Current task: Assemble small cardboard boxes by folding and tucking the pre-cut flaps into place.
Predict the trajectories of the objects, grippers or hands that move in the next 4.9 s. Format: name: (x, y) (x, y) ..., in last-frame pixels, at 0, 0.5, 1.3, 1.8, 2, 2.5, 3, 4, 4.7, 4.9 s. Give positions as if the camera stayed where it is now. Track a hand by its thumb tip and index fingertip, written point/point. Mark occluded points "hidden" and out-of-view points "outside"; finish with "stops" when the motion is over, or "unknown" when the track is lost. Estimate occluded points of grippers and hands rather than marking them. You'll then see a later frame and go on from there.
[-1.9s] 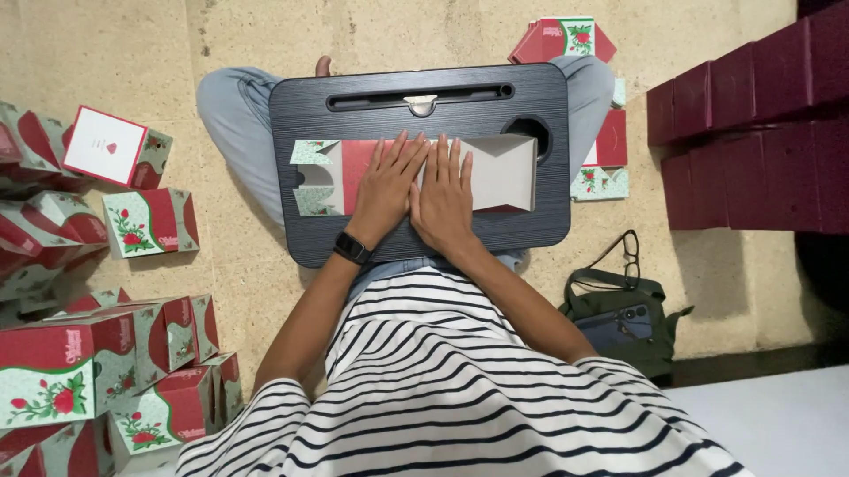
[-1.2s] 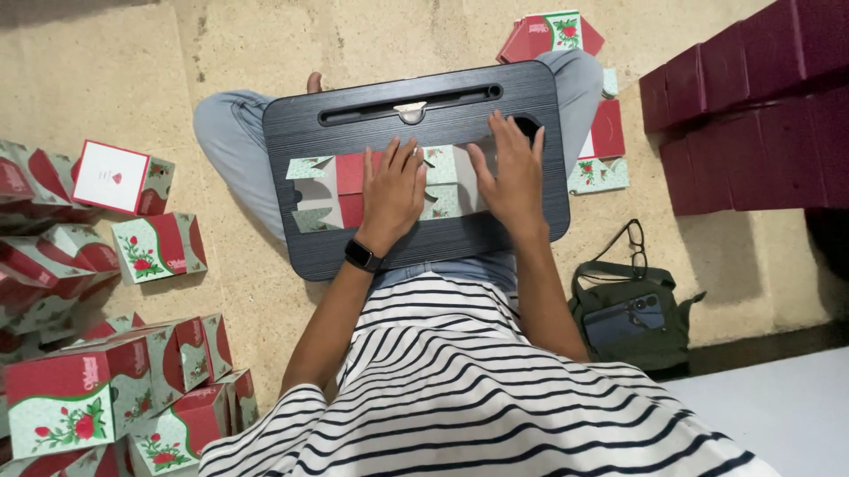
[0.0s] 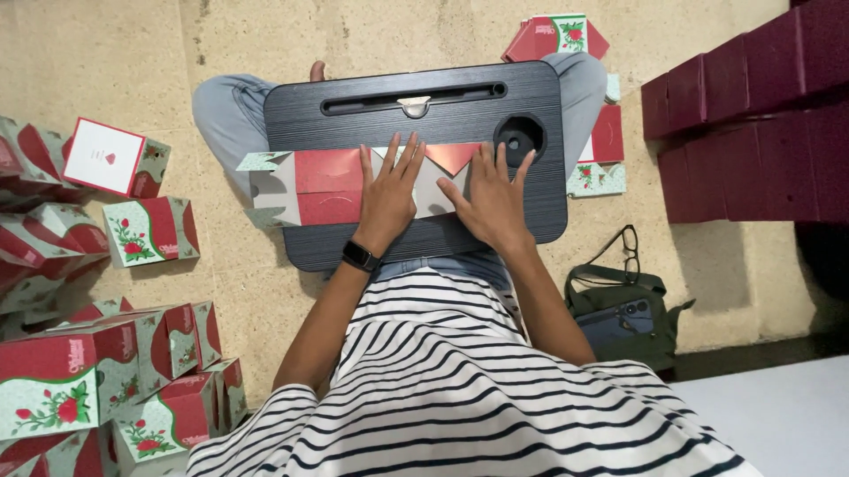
red and green floral cardboard box: (365, 186) (372, 184) (296, 127) (345, 154) (350, 157) (383, 233) (382, 218) (388, 229) stops
left hand: (402, 186)/(426, 144) (361, 190)/(377, 142) (276, 173)/(247, 128) (342, 228)/(331, 184) (356, 217)/(360, 204) (360, 214)/(339, 202) (375, 220)/(366, 193) (396, 264)/(379, 209) (375, 223)/(383, 200) (374, 220)/(383, 199)
right hand: (436, 179)/(475, 153) (471, 234)/(483, 188) (499, 183)/(496, 180) (440, 214)/(444, 199) (458, 205)/(455, 199) (481, 222)/(484, 220) (477, 215)/(479, 219) (448, 219)/(451, 196) (449, 208)/(445, 201) (449, 207)/(445, 201)

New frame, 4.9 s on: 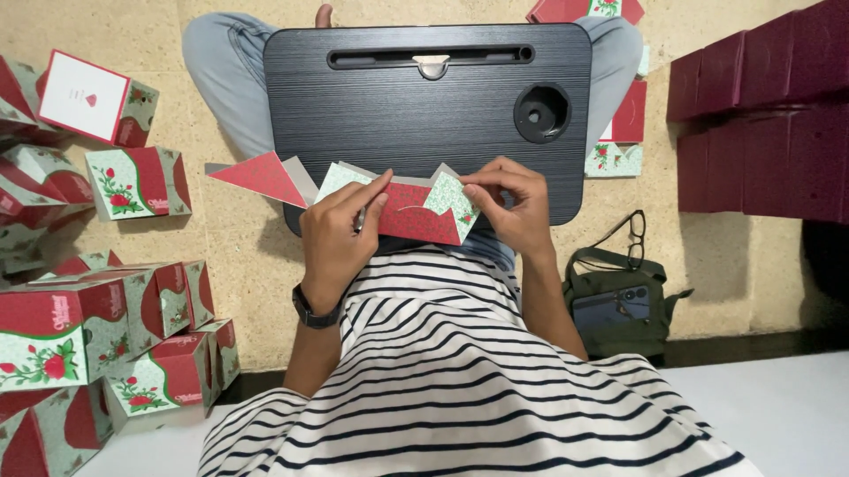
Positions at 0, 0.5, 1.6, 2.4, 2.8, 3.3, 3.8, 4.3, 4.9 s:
red and green floral cardboard box: (398, 205) (397, 205) (390, 197) (402, 201) (408, 201) (410, 202) (414, 203) (418, 200) (418, 196)
left hand: (383, 193)/(394, 172) (384, 193)/(395, 169) (344, 189)/(329, 156) (373, 193)/(357, 166) (397, 198)/(386, 174) (399, 193)/(391, 174) (394, 190)/(406, 178) (438, 238)/(411, 169) (426, 240)/(414, 171)
right hand: (464, 185)/(460, 177) (462, 186)/(459, 179) (454, 187)/(455, 175) (459, 184)/(455, 179) (449, 193)/(446, 187) (445, 196)/(443, 189) (448, 198)/(446, 189) (449, 195)/(447, 185) (454, 190)/(452, 181)

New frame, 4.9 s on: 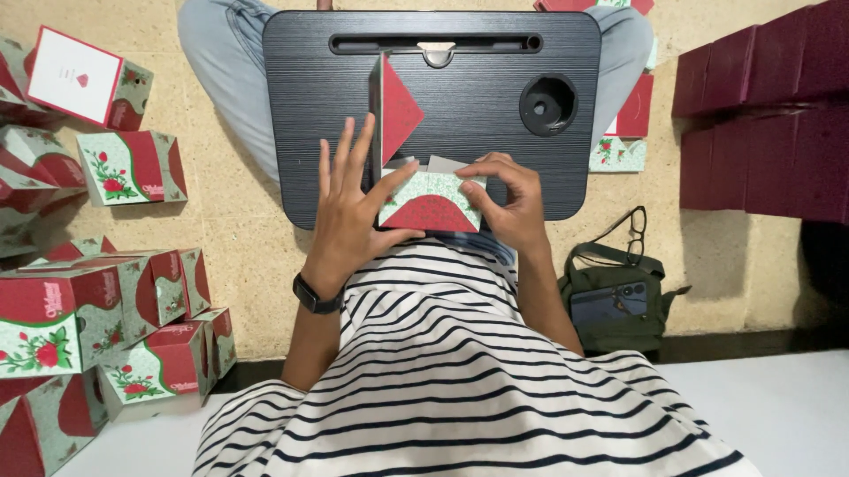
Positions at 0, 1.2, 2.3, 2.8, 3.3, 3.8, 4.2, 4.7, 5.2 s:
red and green floral cardboard box: (422, 188) (429, 166) (404, 165) (415, 179) (449, 166) (439, 178) (431, 187) (433, 190) (432, 199)
left hand: (429, 234)/(419, 163) (391, 193)/(385, 186) (357, 195)/(347, 163) (368, 195)/(369, 175) (379, 190)/(362, 123) (419, 222)/(420, 169) (421, 213)/(411, 219) stops
right hand: (459, 183)/(457, 174) (465, 166)/(463, 157) (533, 175)/(530, 158) (469, 217)/(465, 184) (471, 209)/(480, 205) (457, 213)/(466, 207) (454, 207)/(461, 203) (463, 186)/(475, 184) (450, 192)/(454, 184)

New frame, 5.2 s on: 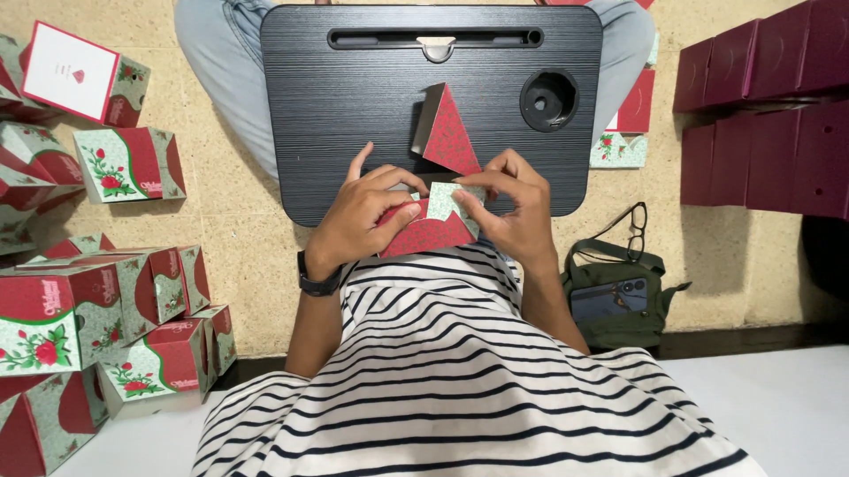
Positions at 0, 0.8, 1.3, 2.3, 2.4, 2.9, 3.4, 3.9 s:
red and green floral cardboard box: (435, 196) (439, 197) (439, 198) (436, 190) (436, 190) (442, 180) stops
left hand: (422, 209)/(408, 221) (423, 204)/(409, 222) (425, 205)/(409, 222) (392, 171)/(414, 159) (396, 173)/(410, 153) (362, 155)/(365, 127) (346, 161)/(352, 147) (422, 186)/(403, 167)
right hand: (454, 189)/(458, 182) (454, 191)/(457, 187) (454, 193)/(458, 191) (438, 238)/(442, 182) (440, 234)/(447, 181) (444, 224)/(461, 171) stops

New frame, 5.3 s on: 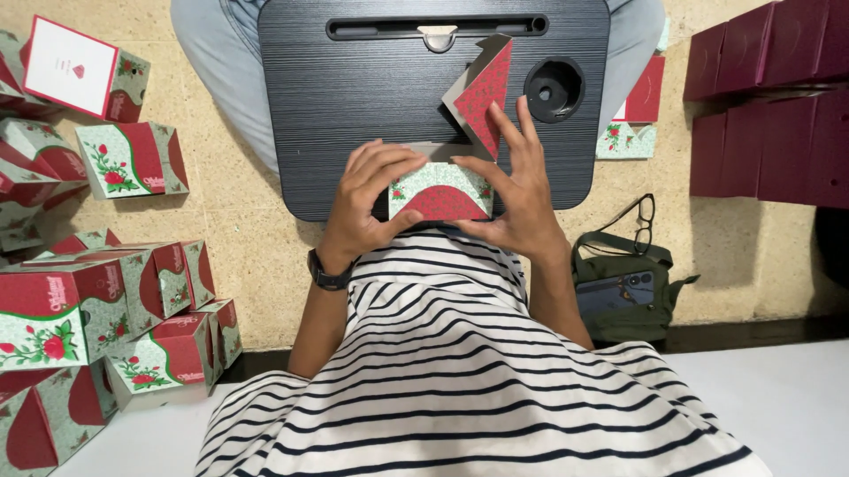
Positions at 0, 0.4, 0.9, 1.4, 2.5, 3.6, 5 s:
red and green floral cardboard box: (447, 170) (451, 162) (444, 148) (431, 153) (430, 141) (436, 126) (439, 137)
left hand: (429, 219)/(427, 159) (416, 244)/(385, 133) (423, 227)/(409, 166) (354, 212)/(342, 117) (381, 189)/(378, 116) (415, 191)/(370, 60) (394, 185)/(397, 145)
right hand: (448, 215)/(453, 161) (445, 208)/(462, 150) (457, 199)/(461, 148) (471, 203)/(493, 160) (484, 195)/(480, 111) (459, 190)/(502, 67) (495, 166)/(510, 132)

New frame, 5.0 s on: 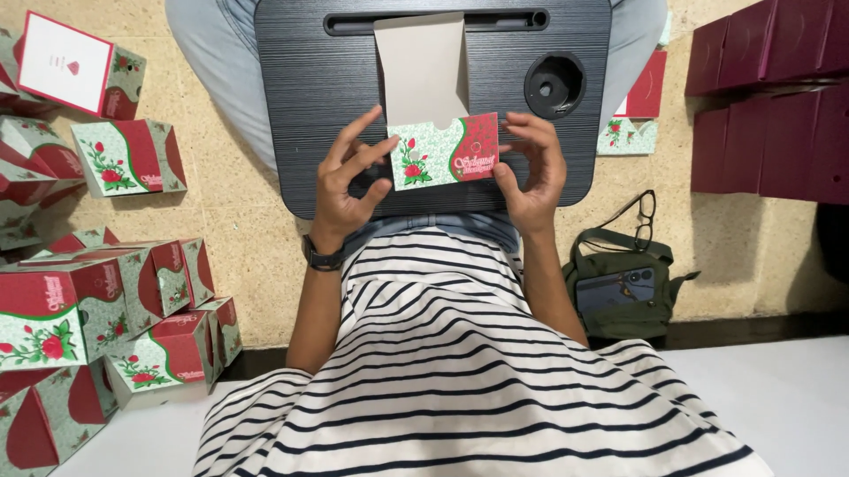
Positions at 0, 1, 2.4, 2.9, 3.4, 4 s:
left hand: (393, 181)/(396, 140) (396, 163)/(393, 130) (410, 195)/(413, 189) (394, 156)/(393, 129) (408, 148)/(405, 124) (414, 194)/(418, 170)
right hand: (495, 162)/(509, 127) (495, 154)/(491, 142) (496, 170)/(501, 165) (497, 153)/(506, 129) (502, 135)/(506, 115) (483, 177)/(485, 158)

